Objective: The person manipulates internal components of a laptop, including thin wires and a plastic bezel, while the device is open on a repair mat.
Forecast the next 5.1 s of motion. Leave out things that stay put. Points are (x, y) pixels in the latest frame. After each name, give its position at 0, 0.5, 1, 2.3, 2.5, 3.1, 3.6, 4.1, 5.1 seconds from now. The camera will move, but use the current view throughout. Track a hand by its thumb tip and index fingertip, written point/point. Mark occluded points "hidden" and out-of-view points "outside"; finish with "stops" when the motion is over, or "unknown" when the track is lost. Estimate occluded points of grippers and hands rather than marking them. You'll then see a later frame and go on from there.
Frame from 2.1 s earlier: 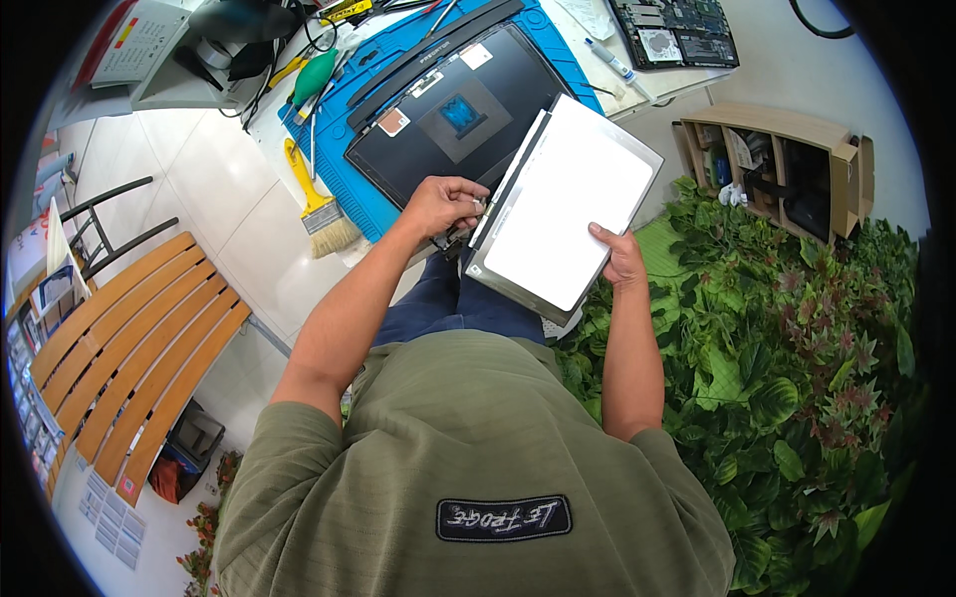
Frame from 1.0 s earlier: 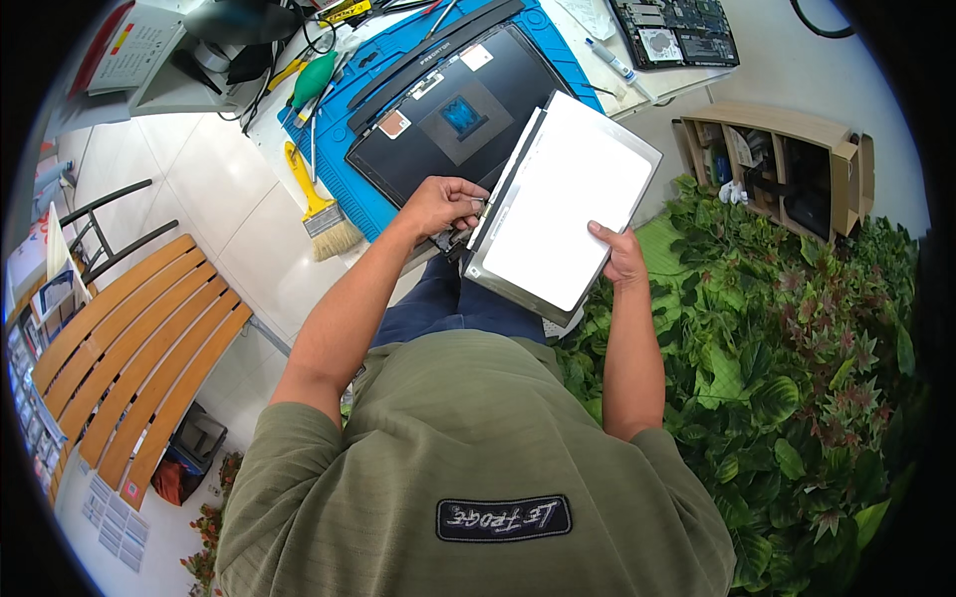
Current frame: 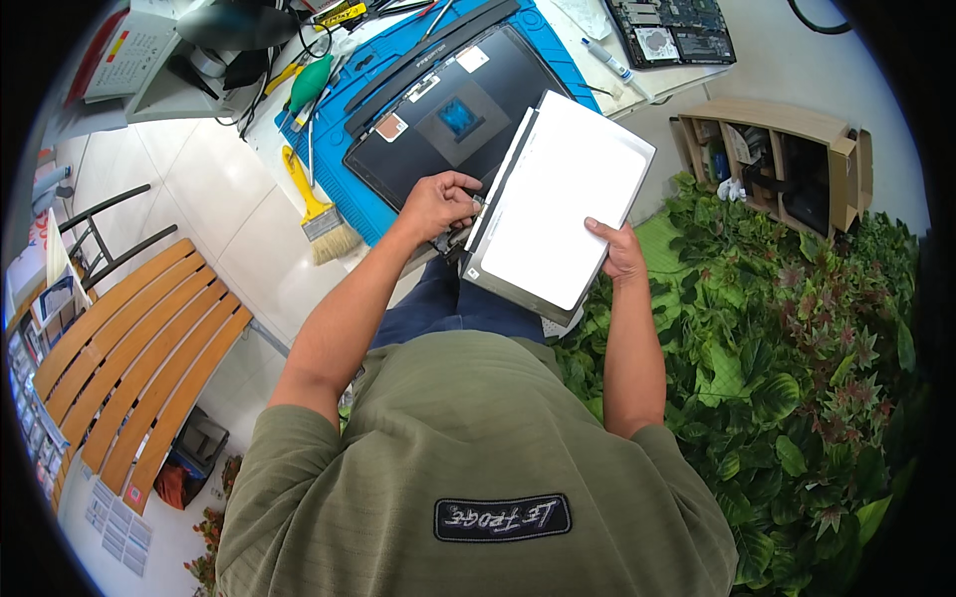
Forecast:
left hand: (480, 206)/(477, 189) (479, 206)/(475, 189) (478, 205)/(474, 190) (473, 203)/(471, 189) (471, 203)/(469, 189) (470, 202)/(467, 185) (469, 201)/(462, 177) (466, 200)/(458, 177) (465, 200)/(460, 168)

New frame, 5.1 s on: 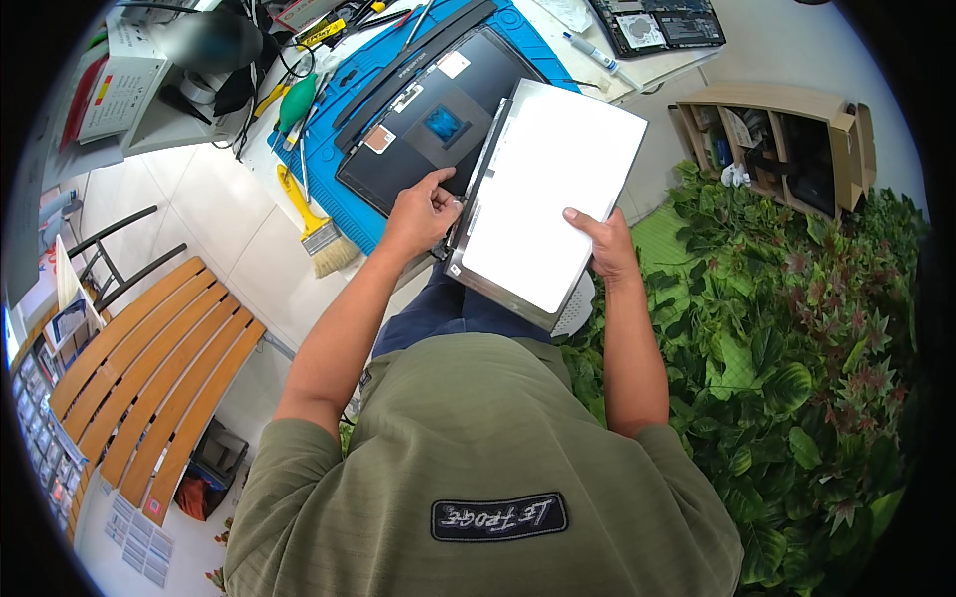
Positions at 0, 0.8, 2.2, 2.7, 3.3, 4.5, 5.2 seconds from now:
left hand: (458, 205)/(452, 174) (452, 206)/(448, 179) (458, 205)/(452, 209) stops

